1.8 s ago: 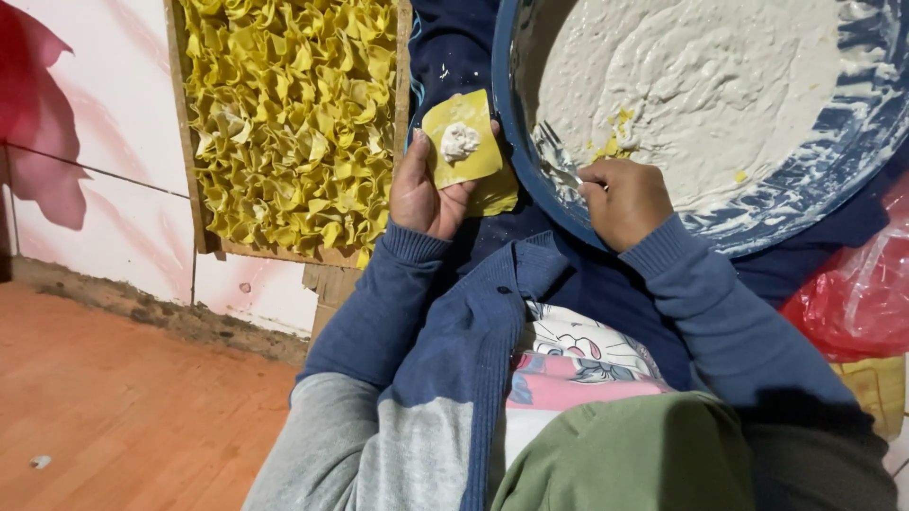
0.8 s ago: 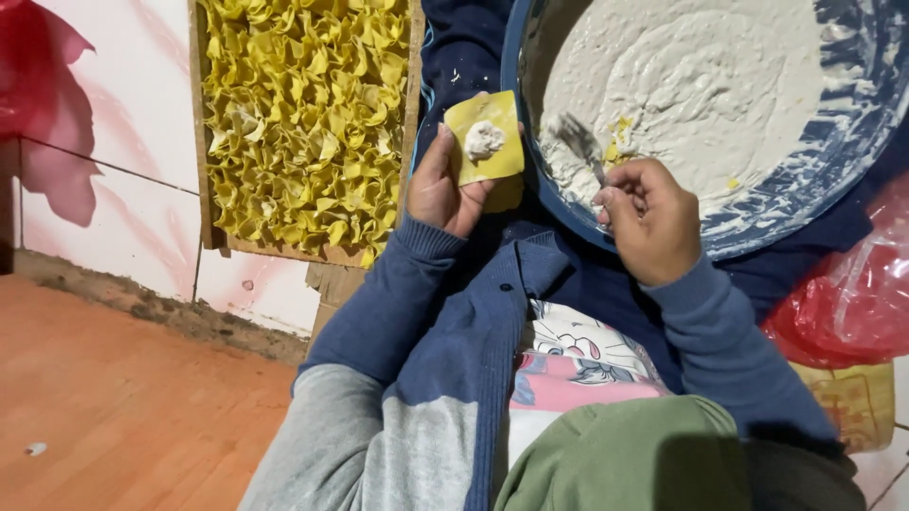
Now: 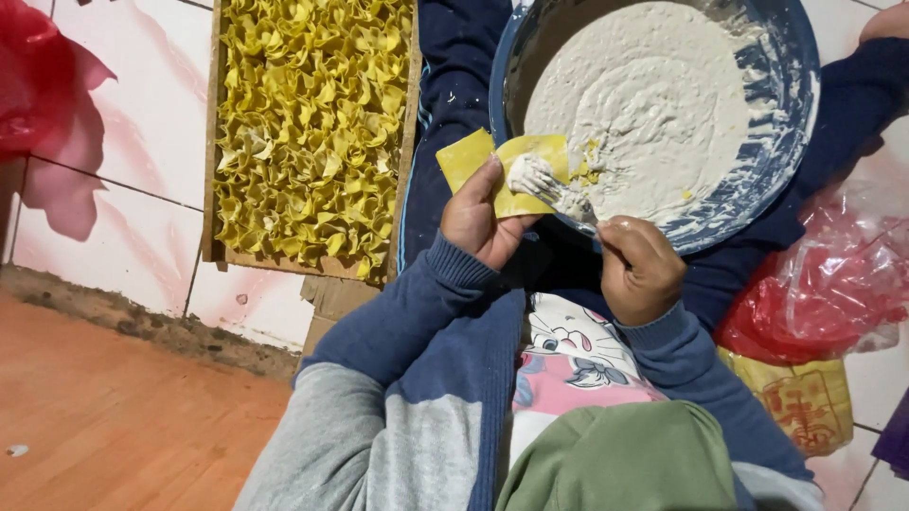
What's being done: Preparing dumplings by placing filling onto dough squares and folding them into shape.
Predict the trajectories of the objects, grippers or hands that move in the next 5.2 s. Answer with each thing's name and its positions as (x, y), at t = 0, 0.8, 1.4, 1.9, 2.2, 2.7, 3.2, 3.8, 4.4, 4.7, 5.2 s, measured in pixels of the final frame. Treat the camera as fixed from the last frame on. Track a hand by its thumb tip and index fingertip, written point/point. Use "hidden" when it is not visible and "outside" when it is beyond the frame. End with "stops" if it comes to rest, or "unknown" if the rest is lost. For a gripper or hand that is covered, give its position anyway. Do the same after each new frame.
metal fork: (575, 207) (580, 210) (601, 212) (630, 197) (626, 190) (664, 166) (644, 167) (632, 212) (620, 213) (579, 218) (618, 220)
yellow dough square with filling: (531, 175) (538, 176) (543, 203) (544, 213) (546, 176) (583, 203) (580, 196) (568, 198) (557, 175) (551, 171) (543, 170)
left hand: (495, 161)/(511, 150) (499, 165)/(517, 153) (513, 180)/(538, 187) (512, 182)/(528, 187) (506, 165)/(534, 154) (520, 184)/(572, 168) (522, 178)/(569, 177) (518, 178)/(563, 173) (500, 170)/(536, 160) (498, 164)/(533, 153) (490, 163)/(517, 147)
right hand: (600, 223)/(598, 231) (609, 226)/(600, 221) (658, 225)/(633, 211) (671, 211)/(658, 196) (599, 225)/(606, 203) (636, 204)/(639, 194) (684, 196)/(669, 160) (677, 226)/(658, 201) (649, 241)/(638, 209) (604, 241)/(592, 216) (633, 242)/(630, 218)

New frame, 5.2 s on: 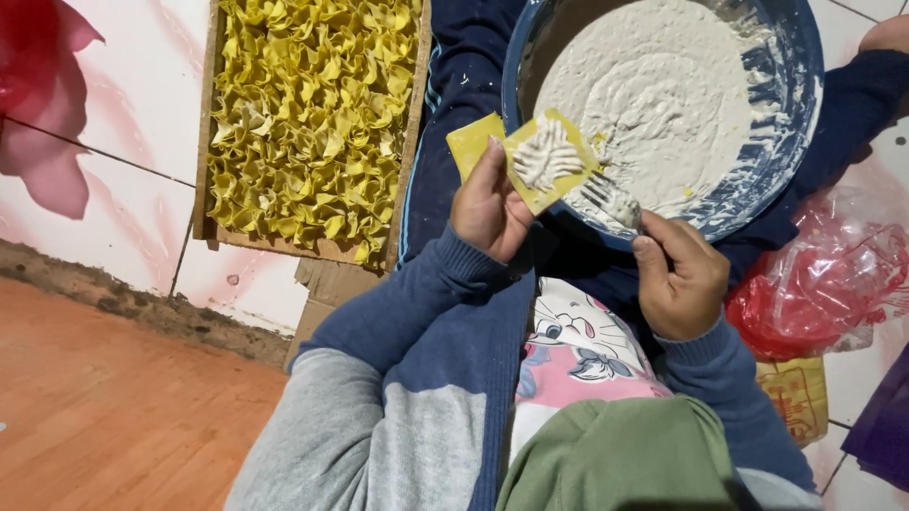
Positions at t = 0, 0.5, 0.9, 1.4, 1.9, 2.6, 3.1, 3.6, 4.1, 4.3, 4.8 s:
metal fork: (625, 212) (578, 207) (622, 209) (621, 213) (599, 229) (623, 186) (599, 213) (587, 225) (637, 179) (658, 171) (637, 177)
yellow dough square with filling: (548, 159) (550, 159) (523, 142) (577, 191) (576, 209) (572, 196) (571, 213) (573, 211) (589, 209) stops
left hand: (495, 148)/(523, 134) (498, 146)/(524, 132) (471, 127)/(504, 121) (529, 147)/(572, 143) (579, 159)/(608, 184) (553, 194)/(579, 178) (569, 211)/(578, 187) (570, 221)/(577, 197) (557, 215)/(577, 193) (568, 215)/(578, 193) (580, 224)/(579, 188)
right hand: (639, 235)/(637, 211) (594, 231)/(592, 212) (631, 236)/(634, 216) (617, 204)/(631, 215) (618, 207)/(601, 204) (615, 189)/(621, 193) (594, 204)/(599, 212) (596, 206)/(585, 213) (632, 220)/(619, 205) (627, 210)/(624, 210) (585, 235)/(611, 208)

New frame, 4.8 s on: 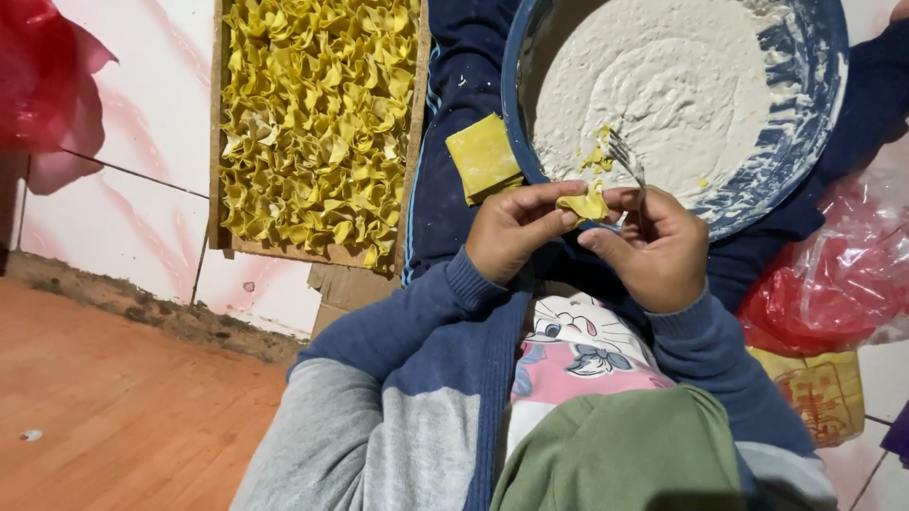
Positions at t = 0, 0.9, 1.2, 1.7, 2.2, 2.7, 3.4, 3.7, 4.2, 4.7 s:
metal fork: (633, 169) (599, 189) (655, 170) (634, 168) (582, 178) (593, 165) (621, 160) (626, 160) (612, 165) (608, 167)
yellow dough square with filling: (584, 206) (578, 210) (554, 191) (528, 179) (546, 199) (556, 214) (486, 184) (401, 217) (318, 249) hidden
left hand: (578, 220)/(575, 184) (577, 228)/(577, 191) (544, 199)/(542, 171) (512, 177)/(514, 172) (545, 209)/(539, 196) (545, 213)/(566, 200) (483, 202)/(482, 185) (302, 194)/(290, 177) (308, 252)/(295, 230) (300, 239)/(298, 227)
right hand: (583, 231)/(609, 202) (596, 202)/(597, 205) (622, 194)/(624, 194) (609, 208)/(609, 203) (561, 193)/(567, 191) (569, 200)/(566, 191) (597, 201)/(597, 182) (602, 205)/(601, 187) (602, 208)/(602, 191) (597, 209)/(601, 198)

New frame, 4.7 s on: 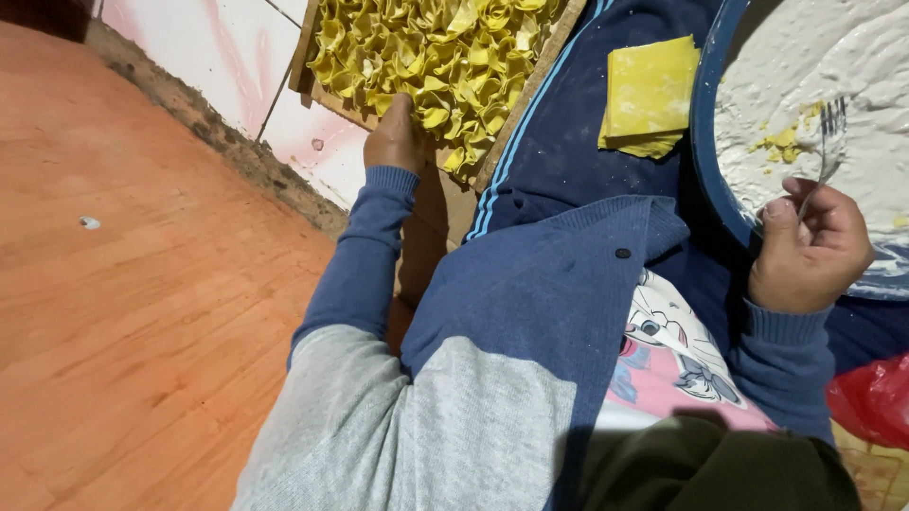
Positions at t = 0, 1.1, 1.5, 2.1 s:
yellow dough square: (650, 87) (661, 62) (645, 77) (650, 86)
left hand: (403, 120)/(408, 106) (679, 107)/(681, 94) (672, 113)/(673, 113) (664, 105)/(659, 107)

